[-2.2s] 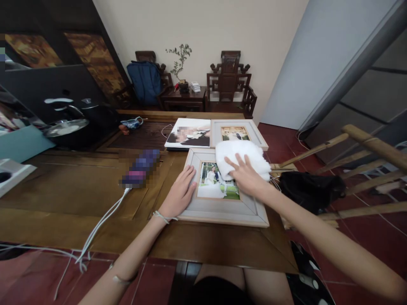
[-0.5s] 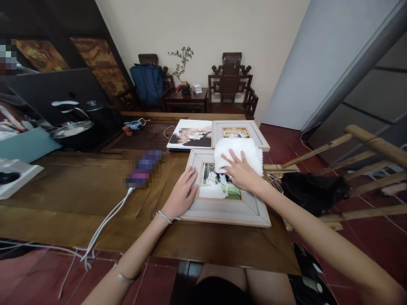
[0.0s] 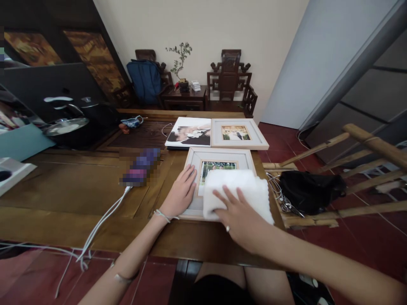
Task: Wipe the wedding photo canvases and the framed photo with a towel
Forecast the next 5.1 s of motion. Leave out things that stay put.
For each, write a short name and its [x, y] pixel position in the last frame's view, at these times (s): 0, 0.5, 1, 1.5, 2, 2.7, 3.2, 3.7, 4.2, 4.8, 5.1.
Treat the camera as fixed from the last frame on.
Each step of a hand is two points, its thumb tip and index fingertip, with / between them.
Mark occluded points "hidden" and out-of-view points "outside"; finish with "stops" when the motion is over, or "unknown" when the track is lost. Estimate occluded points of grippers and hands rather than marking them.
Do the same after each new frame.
white folded towel: [237, 195] [240, 170] [239, 176] [240, 179] [236, 163] [229, 187] [231, 172] [213, 173] [216, 187] [218, 192] [267, 199]
left hand: [196, 184]/[201, 170] [196, 183]/[201, 170] [196, 183]/[201, 171] [196, 183]/[200, 170] [196, 183]/[200, 171] [196, 183]/[200, 170] [196, 182]/[200, 170] [190, 178]/[190, 161] [188, 177]/[191, 163] [193, 180]/[197, 168] [198, 182]/[200, 170]
right hand: [227, 217]/[214, 209] [225, 188]/[223, 186] [224, 193]/[218, 188] [227, 198]/[221, 195] [223, 180]/[217, 176] [218, 206]/[208, 200] [219, 191]/[212, 187] [201, 193]/[197, 190] [208, 209]/[200, 207] [208, 219]/[201, 214] [251, 226]/[241, 217]

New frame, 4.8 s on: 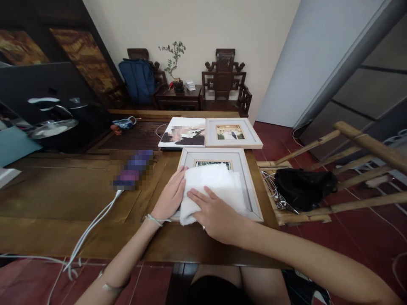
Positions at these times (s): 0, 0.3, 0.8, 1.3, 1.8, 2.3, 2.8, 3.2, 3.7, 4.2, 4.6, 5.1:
white folded towel: [212, 192] [261, 198] [232, 151] [242, 147] [268, 203] [238, 160] [236, 179] [234, 161] [230, 181] [228, 174] [211, 188] [205, 158]
left hand: [187, 180]/[191, 168] [191, 183]/[194, 170] [191, 183]/[194, 171] [187, 183]/[193, 171] [182, 186]/[194, 170] [184, 185]/[195, 170] [184, 186]/[195, 171] [185, 185]/[195, 170] [184, 186]/[195, 170] [184, 185]/[194, 171] [183, 178]/[187, 163] [183, 182]/[178, 159]
right hand: [202, 220]/[195, 215] [245, 225]/[235, 217] [229, 166]/[215, 160] [235, 160]/[228, 162] [256, 226]/[241, 219] [231, 176]/[223, 171] [235, 199]/[217, 189] [229, 179]/[218, 173] [224, 202]/[210, 195] [218, 196]/[209, 191] [197, 215]/[190, 210] [192, 175]/[186, 168]

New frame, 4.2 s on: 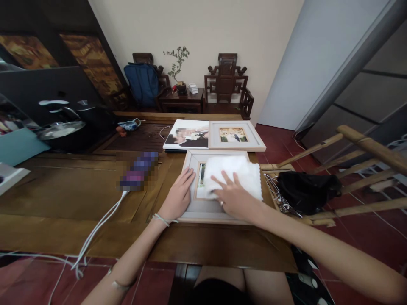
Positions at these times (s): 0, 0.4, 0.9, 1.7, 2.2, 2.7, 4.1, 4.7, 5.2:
white folded towel: [232, 177] [215, 190] [209, 160] [213, 170] [256, 161] [241, 203] [245, 200] [242, 175] [238, 166]
left hand: [189, 187]/[198, 173] [189, 180]/[192, 165] [189, 184]/[183, 162] [192, 182]/[192, 165] [196, 185]/[199, 173] [193, 181]/[196, 171] [197, 186]/[199, 172] stops
right hand: [222, 198]/[213, 193] [202, 216]/[195, 212] [196, 177]/[190, 170] [199, 185]/[197, 185] [243, 175]/[238, 175] [225, 232]/[216, 221] [237, 222]/[223, 212] [232, 196]/[224, 192] [236, 183]/[218, 176]

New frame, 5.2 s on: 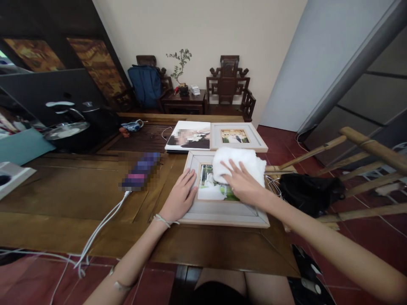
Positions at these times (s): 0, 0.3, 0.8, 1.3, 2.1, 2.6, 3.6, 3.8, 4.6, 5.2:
white folded towel: [239, 168] [210, 152] [258, 169] [247, 162] [250, 180] [254, 197] [247, 200] [244, 214] [241, 207] [228, 157]
right hand: [237, 185]/[219, 177] [212, 165]/[202, 167] [260, 187]/[243, 186] [247, 180]/[231, 173] [249, 199]/[231, 190] [249, 218]/[232, 208] [244, 228]/[226, 219] [243, 247]/[219, 233] [240, 236]/[221, 229] [227, 175]/[212, 169]

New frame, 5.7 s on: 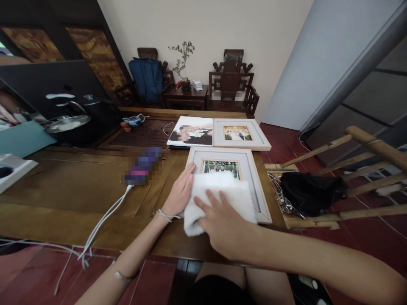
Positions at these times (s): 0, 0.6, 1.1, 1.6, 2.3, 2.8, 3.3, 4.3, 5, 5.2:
white folded towel: [220, 202] [216, 182] [262, 195] [274, 201] [223, 150] [259, 151] [253, 196] [238, 172] [243, 205] [236, 187]
left hand: [193, 176]/[198, 164] [189, 177]/[190, 160] [198, 181]/[200, 169] stops
right hand: [209, 230]/[201, 223] [204, 204]/[200, 201] [249, 222]/[239, 219] [252, 222]/[247, 223] [215, 163]/[209, 163] [248, 161]/[241, 163] [269, 214]/[242, 210] [236, 194]/[222, 186] [234, 236]/[222, 224] [233, 209]/[218, 199]

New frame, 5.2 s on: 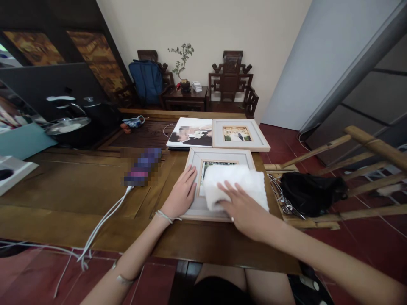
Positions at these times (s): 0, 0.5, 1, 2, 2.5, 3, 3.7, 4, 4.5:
white folded towel: [235, 188] [237, 172] [230, 173] [216, 173] [212, 173] [216, 171] [264, 198] [246, 184] [246, 180]
right hand: [233, 210]/[218, 200] [231, 193]/[220, 188] [227, 192]/[213, 186] [203, 191]/[197, 189] [205, 192]/[196, 190] [209, 189]/[203, 188] [253, 220]/[240, 215] [245, 205]/[227, 197] [243, 203]/[227, 193]

